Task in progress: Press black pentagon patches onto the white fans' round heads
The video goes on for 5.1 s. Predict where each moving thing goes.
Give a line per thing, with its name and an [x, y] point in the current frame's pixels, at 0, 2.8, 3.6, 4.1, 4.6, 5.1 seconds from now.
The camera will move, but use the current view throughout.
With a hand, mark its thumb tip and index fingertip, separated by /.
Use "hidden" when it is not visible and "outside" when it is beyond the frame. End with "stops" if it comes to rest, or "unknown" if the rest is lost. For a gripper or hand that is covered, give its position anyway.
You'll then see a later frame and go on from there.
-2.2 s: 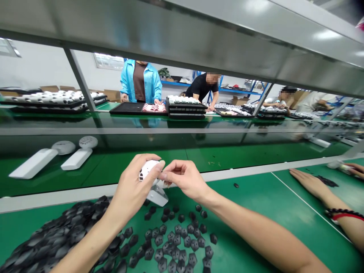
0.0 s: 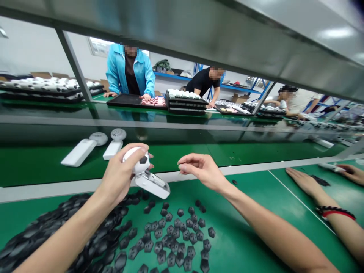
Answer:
white folding fan with round head: [143, 171] [158, 166] [149, 169] [152, 167] [160, 157] [164, 163]
black pentagon patch: hidden hidden [167, 203] [173, 182] [178, 170] [174, 173]
left hand: [152, 146]/[148, 148] [176, 167]/[164, 156] [164, 157]/[154, 168] [157, 166]/[157, 164] [161, 161]/[165, 152] [174, 166]/[168, 157]
right hand: [178, 169]/[177, 167] [184, 180]/[185, 181] [165, 206]/[167, 204] [168, 189]/[167, 183] [174, 173]/[176, 167] [171, 178]/[176, 183]

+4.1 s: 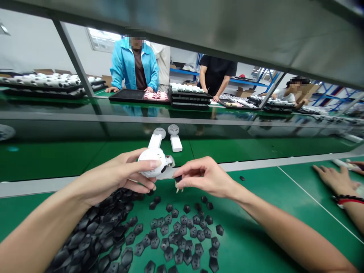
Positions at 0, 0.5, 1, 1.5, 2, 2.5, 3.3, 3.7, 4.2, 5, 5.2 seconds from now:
white folding fan with round head: [156, 163] [164, 152] [168, 159] [165, 159] [169, 162] [142, 138] [152, 143] [167, 151] [166, 152] [178, 153] [177, 153]
black pentagon patch: [178, 179] [184, 166] [180, 170] [176, 174] [172, 178] [146, 155] hidden hidden hidden hidden hidden
black pentagon patch: hidden hidden hidden hidden hidden [169, 208] [173, 180] [178, 170] [174, 175] [160, 169] [156, 168]
left hand: [160, 162]/[160, 160] [165, 157]/[169, 147] [180, 162]/[172, 153] [184, 176]/[170, 158] [190, 173]/[175, 156] [140, 135]/[141, 137] [158, 151]/[158, 151] [169, 160]/[174, 162] [181, 173]/[175, 166] [186, 178]/[185, 172] [188, 180]/[186, 174]
right hand: [174, 187]/[172, 180] [180, 170]/[182, 163] [176, 175]/[181, 180] [182, 181]/[175, 162] [177, 189]/[170, 149] [168, 213]/[170, 206] [174, 184]/[172, 181] [174, 180]/[180, 170] [173, 180]/[174, 177] [177, 211]/[163, 152] [177, 208]/[164, 153]

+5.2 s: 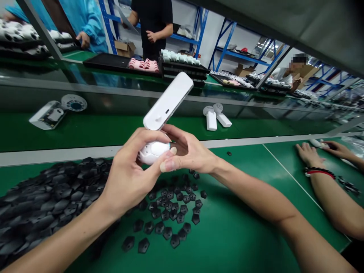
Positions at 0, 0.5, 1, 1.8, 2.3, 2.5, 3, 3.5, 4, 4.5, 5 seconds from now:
white folding fan with round head: [161, 124] hidden hidden [122, 107] [157, 137] [159, 141] [182, 158] [181, 160] [75, 105] [91, 118] [91, 118]
white folding fan with round head: [58, 111] [58, 111] [58, 111] [58, 111] [58, 111] [58, 111] [58, 111] [58, 111] [58, 111] [152, 110] [161, 119]
black pentagon patch: [136, 139] [124, 134] [110, 145] [130, 162] hidden hidden hidden hidden hidden hidden hidden
black pentagon patch: hidden [174, 179] [171, 149] [160, 143] [148, 161] [148, 163] hidden hidden hidden hidden hidden
black pentagon patch: hidden hidden hidden hidden hidden hidden hidden hidden [194, 174] [195, 172] [189, 143]
left hand: [173, 152]/[170, 145] [127, 102]/[118, 94] [97, 96]/[119, 96] [130, 122]/[132, 106] [138, 143]/[147, 124] [141, 146]/[150, 126] [164, 167]/[169, 144] [136, 150]/[159, 133] [98, 109]/[78, 101] [151, 109]/[147, 111] [160, 109]/[153, 110]
right hand: [159, 177]/[148, 124] [173, 177]/[173, 169] [166, 156]/[167, 152] [159, 146]/[157, 148] [142, 166]/[146, 155] [141, 166]/[145, 156] unknown

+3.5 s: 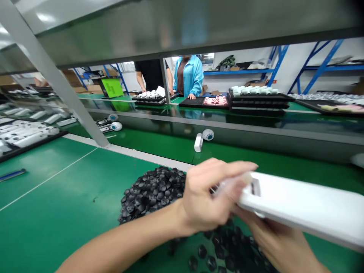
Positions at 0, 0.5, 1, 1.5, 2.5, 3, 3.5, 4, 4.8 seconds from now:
white folding fan with round head: [279, 202] [188, 134] [192, 142] stops
white folding fan with round head: [202, 140] [202, 140] [226, 140] [256, 160] [266, 181] [270, 192] [249, 202] [246, 201] [264, 182]
black pentagon patch: hidden [277, 226] [275, 223] [274, 183] [317, 186] [282, 191] [277, 210] [286, 203] [302, 190]
left hand: [245, 179]/[252, 167] [187, 133]/[178, 126] [221, 135]/[217, 136] [241, 142]/[229, 139] [256, 180]/[237, 154] [256, 171]/[245, 170] [263, 189]/[253, 185] [283, 200]/[263, 193] [270, 157]/[268, 160]

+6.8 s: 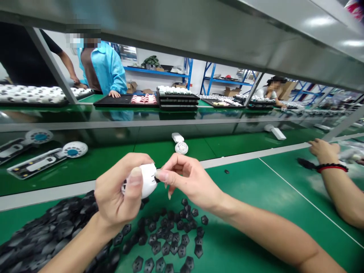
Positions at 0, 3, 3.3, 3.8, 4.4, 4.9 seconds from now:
white folding fan with round head: [143, 180] [142, 147] [148, 147] [152, 150] [150, 150] [157, 154]
black pentagon patch: [156, 178] [143, 159] [155, 166] hidden hidden hidden
black pentagon patch: hidden [187, 185] [175, 164] [168, 164] [161, 173] hidden
left hand: [138, 174]/[153, 171] [149, 159]/[144, 139] [159, 166]/[152, 145] [162, 171]/[161, 158] [169, 171]/[162, 162] [170, 176]/[167, 173]
right hand: [149, 183]/[164, 179] [188, 190]/[185, 188] [175, 165]/[173, 167] [164, 169]/[166, 164] [158, 180]/[163, 176] [162, 196]/[154, 159]

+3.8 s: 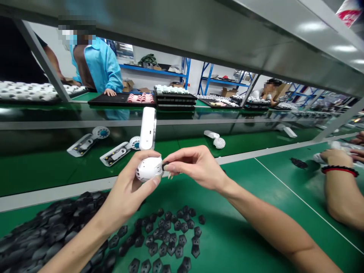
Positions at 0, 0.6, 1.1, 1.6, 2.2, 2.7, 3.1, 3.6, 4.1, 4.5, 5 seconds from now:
white folding fan with round head: [149, 150] [147, 151] [154, 154] [138, 148] [122, 142] [120, 138] [153, 152] [163, 166] [167, 180] [164, 173] [136, 148]
black pentagon patch: [165, 165] [159, 173] hidden hidden [120, 166] [117, 167] hidden hidden hidden hidden hidden
black pentagon patch: hidden hidden hidden hidden [162, 212] [155, 195] [155, 179] hidden hidden hidden [132, 175]
left hand: [159, 171]/[158, 159] [166, 171]/[159, 162] [167, 176]/[164, 173] [150, 159]/[144, 153] [118, 143]/[126, 147] [115, 138]/[115, 145] [144, 169]/[137, 171] [153, 183]/[153, 178] [155, 190]/[159, 190] [148, 182]/[153, 180] [123, 153]/[119, 155]
right hand: [161, 169]/[163, 164] [155, 181]/[160, 176] [159, 197]/[151, 160] [157, 181]/[157, 171] [164, 214]/[163, 211] [156, 197]/[152, 200] [153, 191]/[159, 178] [153, 192]/[154, 184] [151, 213]/[152, 207] [144, 215]/[144, 193] [182, 154]/[193, 113]

